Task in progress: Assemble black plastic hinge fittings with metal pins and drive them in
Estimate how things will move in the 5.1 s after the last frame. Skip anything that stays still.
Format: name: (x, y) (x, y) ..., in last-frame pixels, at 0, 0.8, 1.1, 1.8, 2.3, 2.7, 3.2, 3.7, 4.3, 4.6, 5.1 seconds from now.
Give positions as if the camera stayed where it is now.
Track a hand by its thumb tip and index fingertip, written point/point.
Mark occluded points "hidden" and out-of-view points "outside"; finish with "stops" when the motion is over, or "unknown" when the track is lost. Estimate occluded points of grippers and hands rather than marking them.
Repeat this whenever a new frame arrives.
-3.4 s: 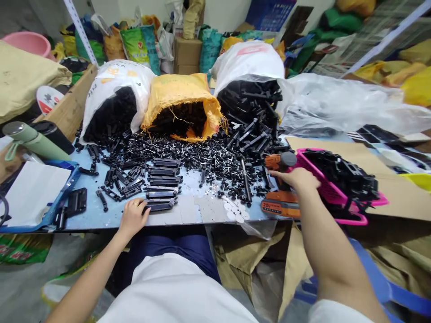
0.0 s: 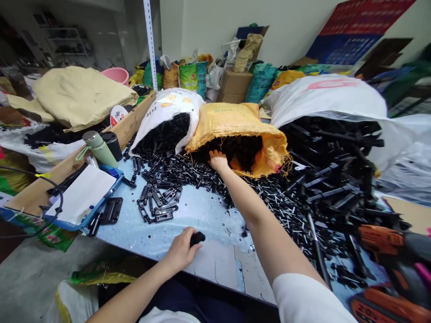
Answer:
short black hinge link: (197, 238) (188, 235) (190, 239) (194, 248) (196, 261) (202, 262) (196, 257) (196, 254) stops
black hinge channel housing: hidden (212, 242) (209, 250) (206, 255) (212, 253) (216, 249) (211, 248) stops
long black hinge arm: hidden hidden hidden hidden hidden hidden (289, 212) (235, 272) (239, 271) (239, 270) (238, 267)
left hand: (199, 242)/(199, 234) (187, 235)/(190, 229) (194, 239)/(195, 226) (193, 248)/(197, 236) (207, 250)/(214, 246) (207, 245)/(214, 240) (215, 255)/(217, 245) (221, 258)/(224, 246) (226, 277)/(222, 245) (227, 279)/(222, 244) (225, 269)/(219, 246)
right hand: (211, 159)/(212, 155) (213, 249)/(213, 232) (205, 234)/(199, 219) (202, 258)/(198, 236) (291, 200)/(297, 196) (291, 183)/(312, 185) (290, 225)/(289, 216) (235, 277)/(239, 271) (234, 272)/(238, 267) (234, 273)/(240, 268) (235, 268)/(238, 262)

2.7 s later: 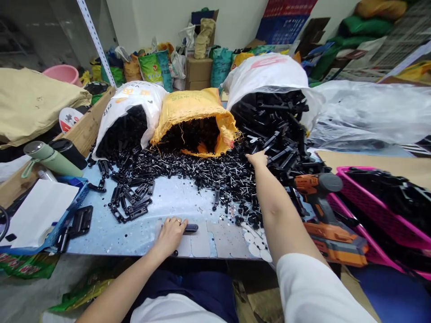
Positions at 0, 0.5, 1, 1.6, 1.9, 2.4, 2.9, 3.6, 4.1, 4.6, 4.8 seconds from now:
short black hinge link: (174, 243) (169, 240) (167, 238) (165, 237) (164, 237) (163, 239) (170, 239) stops
black hinge channel housing: (187, 228) (182, 228) (180, 229) (179, 228) (178, 228) (177, 230) (184, 227) stops
long black hinge arm: hidden (239, 180) (202, 243) (203, 240) (202, 239) (201, 237) (210, 236) (210, 238) (210, 238) (205, 239) (206, 238)
small metal pin: hidden hidden hidden hidden hidden hidden hidden (156, 211) (167, 222) hidden hidden
small metal pin: hidden hidden hidden hidden hidden hidden hidden (211, 188) (201, 226) hidden hidden
left hand: (180, 227)/(186, 221) (187, 233)/(189, 225) (191, 234)/(194, 224) (195, 249)/(191, 223) (195, 250)/(191, 222) (194, 243)/(189, 225) (200, 213)/(197, 206) (164, 209)/(164, 207) (168, 220)/(171, 219) (167, 225)/(172, 219) (166, 225)/(171, 219)
right hand: (246, 156)/(261, 154) (242, 191)/(242, 184) (204, 247)/(209, 240) (200, 243)/(205, 238) (200, 243)/(206, 238) (200, 239)/(204, 234) (206, 241)/(209, 233) (209, 189)/(208, 188) (203, 225)/(203, 226) (199, 229)/(197, 229) (202, 236)/(196, 227)

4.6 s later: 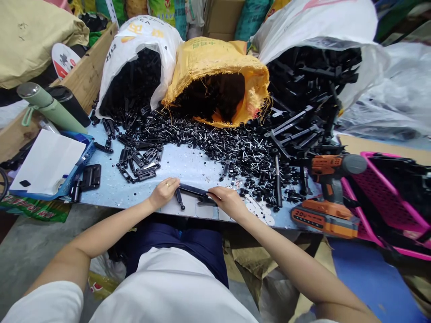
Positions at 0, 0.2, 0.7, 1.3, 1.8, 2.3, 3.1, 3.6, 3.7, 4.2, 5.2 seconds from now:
short black hinge link: (179, 199) (179, 199) (180, 191) (193, 204) (193, 231) (203, 220) (174, 156) stops
black hinge channel housing: (193, 190) (193, 190) (196, 194) (199, 201) (197, 228) (207, 219) (181, 155) stops
long black hinge arm: (214, 203) (215, 202) (215, 202) (213, 207) (207, 236) (212, 223) (186, 160) stops
short black hinge link: hidden hidden hidden hidden hidden hidden hidden (178, 188) (178, 189) (182, 185) (191, 178)
black hinge channel housing: hidden hidden hidden hidden hidden hidden (210, 108) (197, 195) (197, 190) (199, 190) (205, 181)
left hand: (178, 188)/(183, 183) (177, 188)/(182, 184) (207, 205)/(204, 193) (196, 203)/(196, 198) (191, 226)/(178, 218) (203, 226)/(208, 201) (143, 147)/(143, 145) (174, 191)/(176, 188) (175, 192)/(175, 190) (184, 189)/(185, 179) (188, 184)/(193, 173)
right hand: (209, 194)/(207, 194) (211, 200)/(207, 192) (211, 205)/(206, 194) (213, 213)/(224, 206) (213, 246)/(225, 228) (192, 185)/(188, 175) (211, 116)/(212, 117) (198, 197)/(201, 181) (196, 194)/(197, 180) (198, 177)/(194, 170) (199, 184)/(196, 167)

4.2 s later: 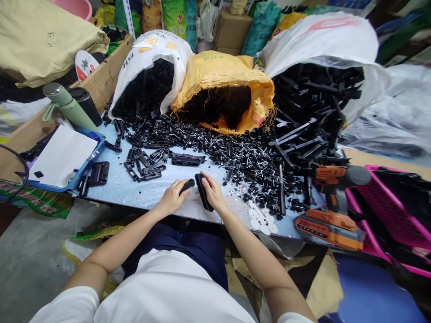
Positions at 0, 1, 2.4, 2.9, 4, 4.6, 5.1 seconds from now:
short black hinge link: (187, 186) (197, 179) (178, 205) (176, 202) (186, 205) stops
black hinge channel housing: (203, 192) (210, 182) (191, 193) (191, 194) (197, 195) stops
long black hinge arm: hidden hidden (269, 154) (217, 209) (221, 207) (226, 209) (226, 209)
small metal pin: hidden hidden hidden hidden hidden (184, 168) (186, 187)
left hand: (189, 189)/(190, 179) (194, 184)/(199, 174) (193, 196)/(196, 188) (203, 204)/(205, 193) (197, 149)/(199, 146) (187, 169)/(188, 167) (186, 189)/(186, 188)
right hand: (203, 179)/(199, 172) (204, 185)/(202, 169) (266, 161)/(275, 158) (210, 213)/(215, 210) (217, 210)/(223, 207) (234, 154)/(231, 153) (220, 192)/(217, 191)

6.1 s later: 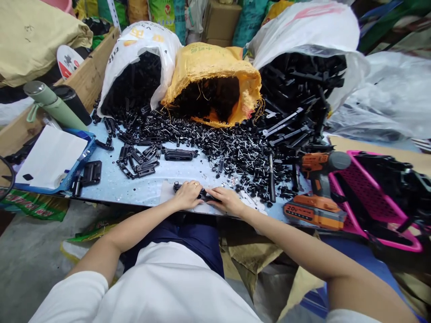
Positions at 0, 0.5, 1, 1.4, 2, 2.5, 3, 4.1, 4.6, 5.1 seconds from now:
short black hinge link: (179, 189) (178, 192) (179, 192) (190, 194) (195, 256) (176, 166) (171, 159) stops
black hinge channel housing: (193, 192) (188, 192) (188, 191) (200, 191) (207, 256) (184, 166) (178, 159) stops
long black hinge arm: (212, 199) (218, 201) (216, 201) (212, 200) (223, 262) (189, 170) (181, 163) stops
black hinge channel housing: hidden hidden hidden hidden hidden hidden hidden (197, 185) (194, 181) (190, 193)
left hand: (205, 202)/(201, 190) (186, 200)/(180, 201) (183, 196)/(178, 199) (200, 197)/(197, 189) (187, 236)/(198, 235) (193, 178)/(193, 162) (145, 141)/(147, 138) (176, 185)/(179, 179) (185, 182)/(187, 172) (185, 190)/(193, 181)
right hand: (210, 202)/(205, 190) (182, 198)/(177, 185) (180, 191)/(174, 184) (214, 203)/(224, 200) (226, 234)/(209, 234) (213, 119)/(219, 111) (225, 112)/(229, 111) (197, 189)/(197, 178) (191, 184)/(187, 170) (221, 162)/(221, 152)

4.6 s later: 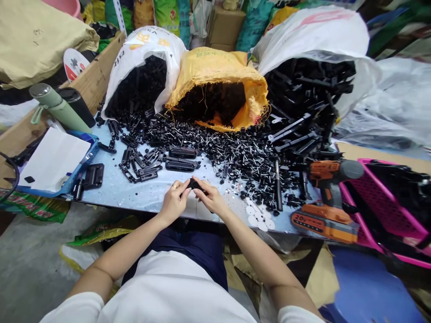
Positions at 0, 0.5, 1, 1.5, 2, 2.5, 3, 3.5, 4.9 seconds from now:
short black hinge link: (188, 186) (178, 189) (174, 202) (172, 203) (171, 202) (170, 201) (168, 202) (186, 209) (184, 204)
black hinge channel housing: (198, 188) (193, 200) (188, 196) (184, 196) (183, 195) (182, 194) (180, 197) (200, 198) (195, 196)
long black hinge arm: hidden hidden hidden (224, 199) (212, 184) (206, 210) (210, 205) (222, 209) (222, 209)
left hand: (189, 189)/(192, 179) (189, 197)/(197, 188) (185, 194)/(195, 188) (195, 200)/(197, 192) (196, 200)/(198, 192) (197, 200)/(199, 192) (199, 210)/(196, 198) (221, 173)/(222, 174) (184, 190)/(182, 188)
right hand: (195, 191)/(191, 177) (226, 169)/(227, 159) (281, 135)/(280, 145) (225, 195)/(223, 190) (217, 193)/(221, 185) (210, 212)/(214, 208) (207, 207)/(208, 203) (241, 192)/(239, 189) (211, 161)/(211, 158)

